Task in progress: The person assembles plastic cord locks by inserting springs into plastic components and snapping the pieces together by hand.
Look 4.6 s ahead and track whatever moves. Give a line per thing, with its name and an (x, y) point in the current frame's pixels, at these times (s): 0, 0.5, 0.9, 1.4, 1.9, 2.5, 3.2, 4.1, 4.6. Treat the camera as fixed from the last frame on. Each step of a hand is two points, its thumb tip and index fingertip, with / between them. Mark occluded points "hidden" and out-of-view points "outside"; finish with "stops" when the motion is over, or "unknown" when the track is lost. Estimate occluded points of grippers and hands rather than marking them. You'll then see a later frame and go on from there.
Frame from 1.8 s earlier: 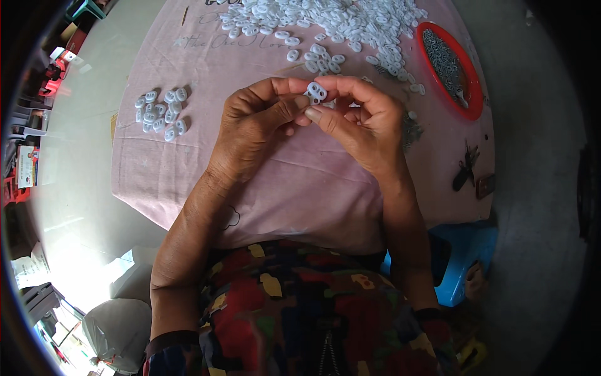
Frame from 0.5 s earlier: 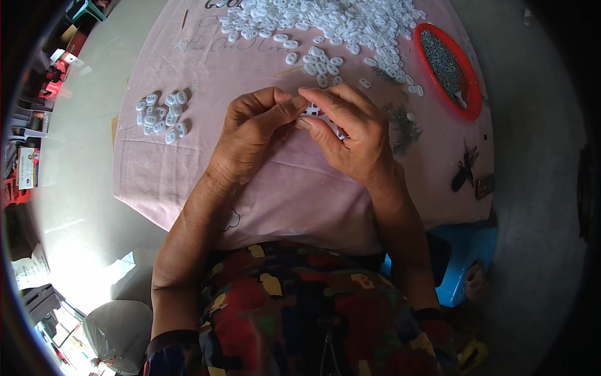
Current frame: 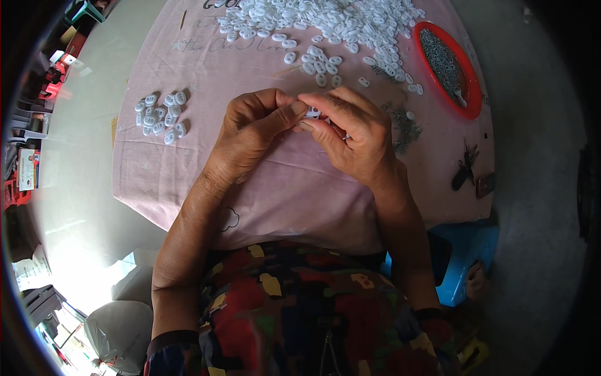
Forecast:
white oval cord lock shell: (313, 112) (313, 114) (306, 114) (306, 122) (303, 132) (308, 126) (303, 127) (305, 136) (304, 141)
left hand: (299, 106)/(303, 112) (300, 111)/(302, 115) (296, 105)/(296, 113) (296, 117)/(296, 125) (297, 123)/(293, 131) (294, 121)/(293, 134) (295, 119)/(296, 127) (297, 129)/(296, 138) (298, 135)/(295, 143)
right hand: (310, 120)/(306, 93) (308, 120)/(306, 97) (302, 129)/(304, 93) (296, 135)/(314, 118) (297, 140)/(311, 126) (303, 137)/(317, 131) (299, 141)/(306, 115) (302, 145)/(316, 132) (301, 148)/(317, 137)

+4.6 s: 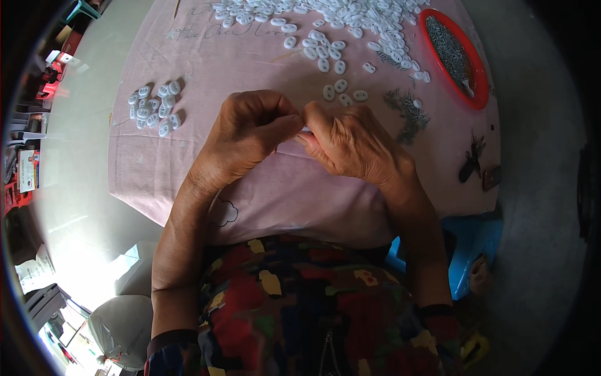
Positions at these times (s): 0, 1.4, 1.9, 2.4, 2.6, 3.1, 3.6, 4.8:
white oval cord lock shell: (306, 129) (305, 102) hidden hidden hidden hidden hidden hidden
small white plastic plunger: (369, 68) (369, 68) (369, 68) (369, 68) (369, 68) (369, 68) (345, 78) (327, 86)
left hand: (299, 122)/(296, 131) (288, 106)/(293, 101) (161, 110)/(160, 107) (185, 113)/(166, 79) (164, 104)/(149, 75) (187, 73)/(178, 47) (336, 84)/(331, 81) (317, 88)/(322, 82)
right hand: (303, 136)/(320, 125) (320, 104)/(319, 100) (356, 76)/(361, 78) (382, 67)/(388, 71) (411, 63)/(415, 67) (380, 80)/(380, 67) (362, 79)/(363, 72) (397, 77)/(396, 71)

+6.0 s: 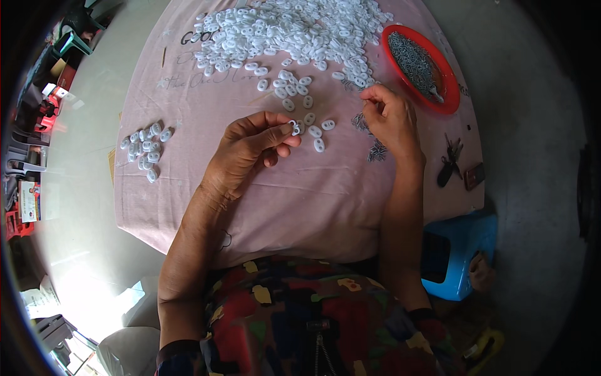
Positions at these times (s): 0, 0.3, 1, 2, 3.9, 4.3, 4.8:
right hand: (369, 102)/(367, 93) (369, 98)/(366, 88) (349, 93)/(348, 83) (307, 120)/(301, 116) (299, 115)/(295, 114) (306, 112)/(301, 109) (299, 115)/(298, 115)

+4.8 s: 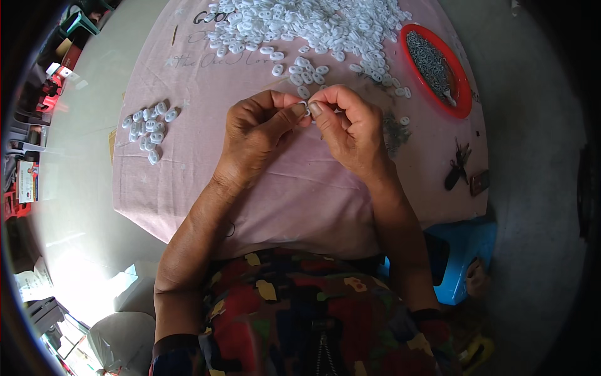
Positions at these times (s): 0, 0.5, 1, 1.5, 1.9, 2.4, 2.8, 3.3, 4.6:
small white plastic plunger: (304, 108) (303, 106) (280, 98) (299, 110) (303, 112) (303, 110) (302, 110) (304, 110) hidden
white oval cord lock shell: (314, 117) (314, 117) (316, 116) (325, 95) (323, 94) (316, 99) (312, 102) (308, 103) (305, 110)
small metal spring: (309, 107) (310, 102) (287, 92) (307, 105) (310, 107) (310, 107) hidden hidden hidden
left hand: (300, 107)/(303, 107) (297, 104)/(300, 104) (271, 97)/(277, 96) (291, 109)/(295, 107) (298, 110)/(299, 109) (298, 110)/(300, 110) (299, 110)/(300, 111) (297, 111)/(299, 109) (290, 102)/(296, 106)
right hand: (316, 104)/(315, 104) (325, 94)/(319, 92) (322, 117)/(322, 105) (330, 99)/(325, 90) (331, 97)/(324, 91) (325, 101)/(320, 93) (319, 105)/(315, 95) (316, 108)/(311, 96) (303, 121)/(304, 92)

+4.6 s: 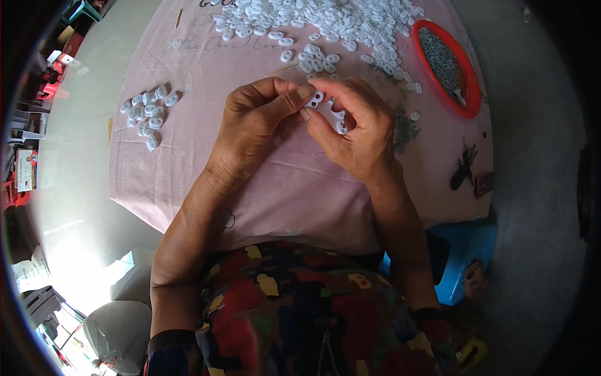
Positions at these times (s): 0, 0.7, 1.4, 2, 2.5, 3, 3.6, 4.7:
white oval cord lock shell: (316, 99) (316, 104) (317, 110) (310, 107) (307, 115) (306, 125) (306, 128) hidden
left hand: (301, 90)/(306, 94) (302, 94)/(306, 104) (304, 106)/(305, 112) (298, 101)/(299, 106) (300, 107)/(296, 114) (299, 115)/(296, 122) (299, 122)/(299, 122) (149, 105)/(152, 102)
right hand: (312, 110)/(317, 79) (310, 115)/(308, 80) (311, 115)/(309, 90) (303, 120)/(310, 87) (298, 128)/(318, 114) (301, 131)/(317, 123) (303, 132)/(317, 125) (358, 103)/(362, 95)

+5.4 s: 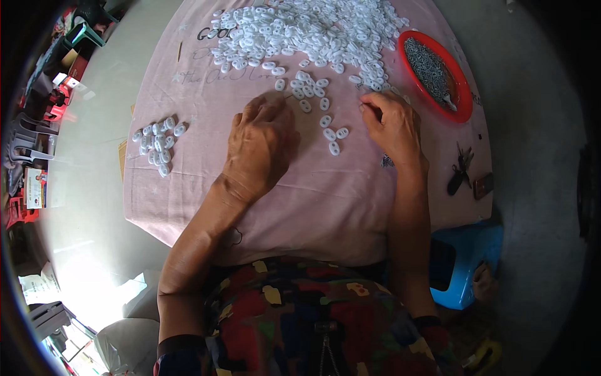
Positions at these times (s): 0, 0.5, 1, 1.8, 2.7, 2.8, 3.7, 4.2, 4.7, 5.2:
thin wooden toothpick: (282, 105) (285, 112) (259, 97) (218, 78) stops
small white plastic plunger: hidden hidden hidden hidden (315, 106) (310, 115) (298, 127) (298, 128) (297, 130) (293, 126)
small metal spring: hidden hidden hidden hidden (335, 107) (326, 113) (306, 125) (306, 126) (302, 128) (300, 125)
left hand: (291, 130)/(290, 114) (272, 110)/(270, 105) (212, 77)/(215, 73) (296, 90)/(303, 82) (307, 107)/(310, 104) (304, 120)/(310, 112) (291, 131)/(298, 126) (290, 130)/(296, 127) (293, 132)/(297, 128) (284, 127)/(290, 125)
right hand: (369, 104)/(370, 97) (373, 104)/(376, 100) (378, 105)/(374, 94) (370, 102)/(370, 93) (345, 111)/(340, 104) (339, 116)/(333, 109) (317, 126)/(310, 120) (316, 126)/(308, 120) (312, 127)/(305, 121) (311, 124)/(305, 113)

